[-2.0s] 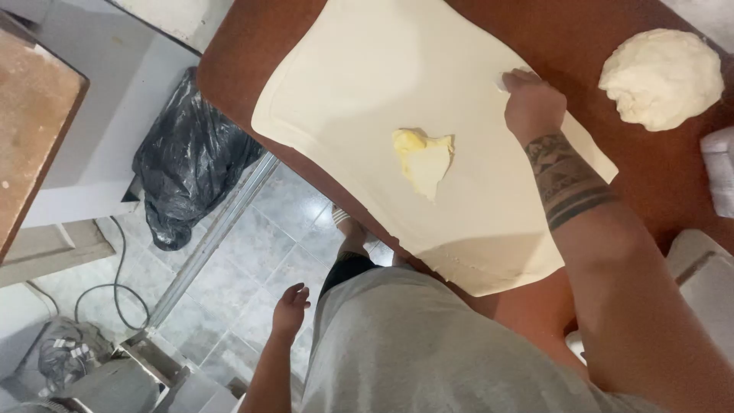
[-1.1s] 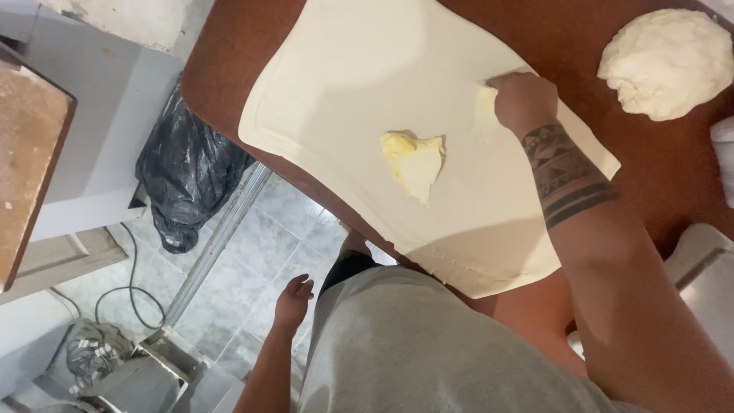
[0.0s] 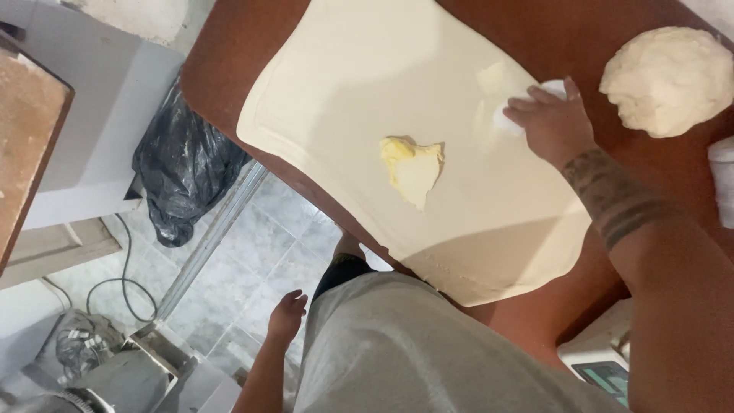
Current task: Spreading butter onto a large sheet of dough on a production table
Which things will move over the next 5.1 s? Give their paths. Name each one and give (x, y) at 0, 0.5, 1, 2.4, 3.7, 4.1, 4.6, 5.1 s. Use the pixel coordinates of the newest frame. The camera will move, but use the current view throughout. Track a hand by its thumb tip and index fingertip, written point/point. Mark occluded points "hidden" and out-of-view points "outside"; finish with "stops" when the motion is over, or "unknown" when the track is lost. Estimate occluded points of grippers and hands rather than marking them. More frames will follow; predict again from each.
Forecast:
white plastic dough scraper: (528, 106) (504, 62) (554, 109) (532, 146) (442, 71) (467, 59) (461, 39) (468, 46)
left hand: (303, 298)/(303, 294) (296, 297)/(295, 292) (293, 285)/(293, 280) (265, 238)/(264, 234) (203, 135)/(210, 141) (203, 166)/(206, 158) (203, 162)/(210, 154) (199, 158)/(212, 150)
right hand: (535, 121)/(507, 112) (514, 72)/(484, 71) (561, 120)/(537, 124) (533, 155)/(539, 140) (432, 48)/(454, 40) (455, 72)/(476, 55) (458, 48)/(472, 33) (465, 63)/(478, 39)

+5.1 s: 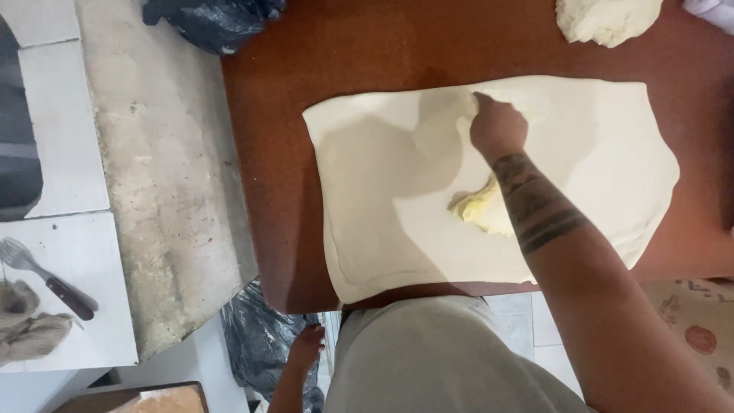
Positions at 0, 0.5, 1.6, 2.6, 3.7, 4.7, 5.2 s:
white plastic dough scraper: (476, 106) (515, 93) (531, 160) (538, 197) (557, 144) (491, 144) (471, 142)
left hand: (324, 344)/(328, 330) (325, 349)/(327, 341) (330, 324)/(332, 317) (323, 328)/(326, 324) (426, 341)/(417, 336) (429, 360)/(423, 352) (437, 372)/(431, 368)
right hand: (489, 119)/(476, 94) (522, 110)/(517, 96) (542, 167)/(531, 161) (542, 199)/(544, 202) (566, 150)/(553, 136) (513, 135)/(486, 153) (495, 132)/(461, 143)

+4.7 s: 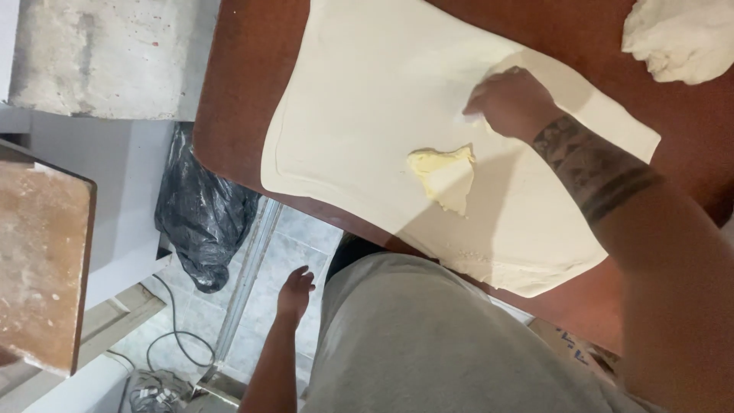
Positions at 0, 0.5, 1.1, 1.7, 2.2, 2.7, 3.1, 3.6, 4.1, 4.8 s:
white plastic dough scraper: (476, 106) (454, 85) (501, 131) (454, 106) (538, 57) (588, 90) (527, 133) (491, 126) (506, 113) (506, 104)
left hand: (309, 277)/(310, 270) (312, 292)/(310, 289) (303, 285)/(306, 277) (301, 275)/(300, 270) (308, 299)/(307, 295) (327, 267)/(327, 261) (312, 269)/(308, 263) (318, 280)/(314, 275) (319, 292)/(318, 287) (325, 285)/(321, 280)
right hand: (500, 108)/(467, 114) (482, 87)/(444, 78) (531, 148)/(490, 144) (475, 129)/(445, 123) (549, 83)/(511, 72) (599, 109)/(562, 103) (526, 147)/(522, 150) (489, 122)/(494, 128) (522, 118)/(500, 123) (522, 114)/(502, 110)

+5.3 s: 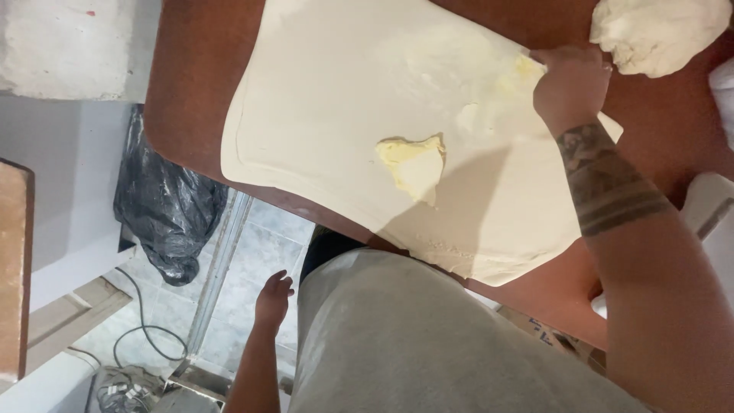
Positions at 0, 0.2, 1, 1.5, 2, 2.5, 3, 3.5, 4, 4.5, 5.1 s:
white plastic dough scraper: (539, 60) (530, 86) (487, 163) (494, 158) (475, 209) (431, 273) (455, 204) (494, 172) (433, 118) (418, 22) (428, 11)
left hand: (287, 281)/(288, 274) (281, 281)/(282, 273) (280, 282)/(280, 269) (288, 282)/(287, 271) (268, 272)/(268, 263) (225, 269)/(232, 254) (234, 224)/(237, 215) (234, 246)/(236, 240) (216, 221)/(224, 216) (190, 237)/(199, 235) (203, 230)/(209, 223)
right hand: (559, 84)/(533, 54) (535, 109)/(513, 85) (488, 180)/(480, 162) (494, 170)/(484, 149) (481, 225)/(468, 202) (425, 284)/(424, 258) (454, 222)/(446, 200) (493, 192)/(495, 162) (439, 130)/(430, 106) (413, 30)/(415, 30) (426, 18)/(433, 25)

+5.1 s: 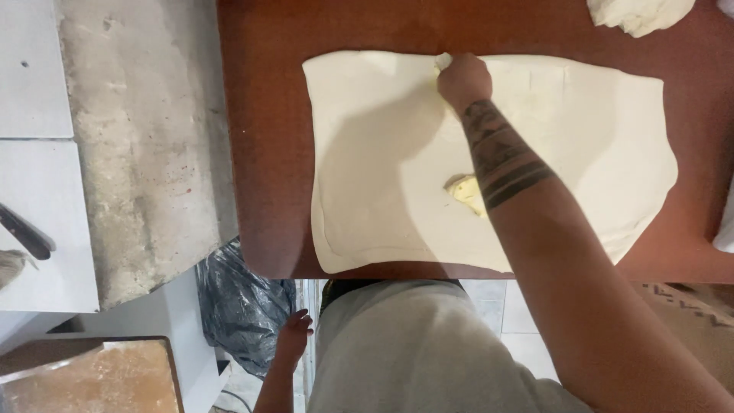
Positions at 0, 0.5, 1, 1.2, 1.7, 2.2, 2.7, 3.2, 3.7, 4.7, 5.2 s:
white plastic dough scraper: (444, 64) (435, 66) (426, 172) (436, 69) (435, 182) (441, 189) (489, 124) (454, 215) (465, 195) (467, 192) (484, 208)
left hand: (311, 327)/(313, 318) (309, 331)/(310, 324) (312, 326)/(317, 322) (309, 319)/(308, 312) (309, 317)/(317, 316) (315, 316)/(322, 312) (326, 326)/(326, 312) (326, 313)/(333, 301) (322, 304)/(326, 298) (283, 290)/(287, 280) (276, 288)/(277, 281)
right hand: (446, 71)/(451, 72) (448, 77)/(434, 62) (441, 173)/(415, 169) (458, 83)/(427, 64) (454, 180)/(428, 182) (455, 200)/(426, 187) (510, 142)/(484, 115) (450, 224)/(437, 205) (468, 209)/(461, 193) (464, 202)/(465, 187) (477, 217)/(481, 203)

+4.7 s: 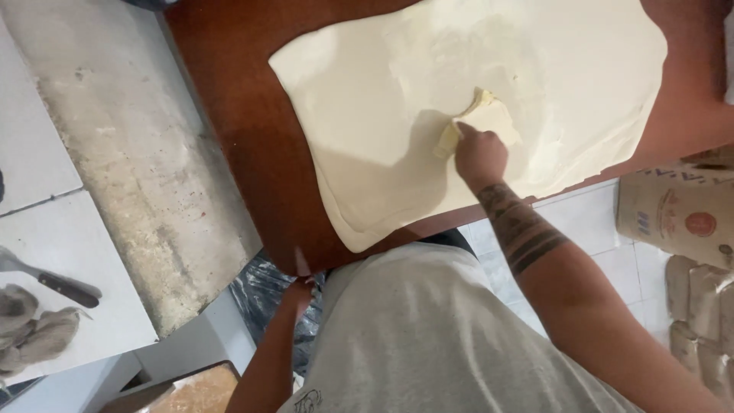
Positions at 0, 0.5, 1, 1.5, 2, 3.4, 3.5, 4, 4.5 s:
white plastic dough scraper: (459, 130) (480, 141) (490, 122) (459, 125) (479, 185) (495, 181) (562, 160) (530, 163) (512, 72)
left hand: (317, 288)/(318, 279) (310, 287)/(309, 282) (317, 287)/(317, 285) (310, 291)/(309, 286) (330, 289)/(334, 279) (309, 288)/(312, 285) (306, 304)/(307, 289) (300, 315)/(312, 303) (371, 315)/(373, 299)
right hand: (459, 140)/(456, 127) (476, 151)/(476, 137) (487, 128)/(481, 113) (464, 130)/(452, 121) (482, 188)/(472, 180) (497, 193)/(493, 185) (558, 173)/(555, 152) (538, 168)/(526, 154) (529, 80)/(497, 71)

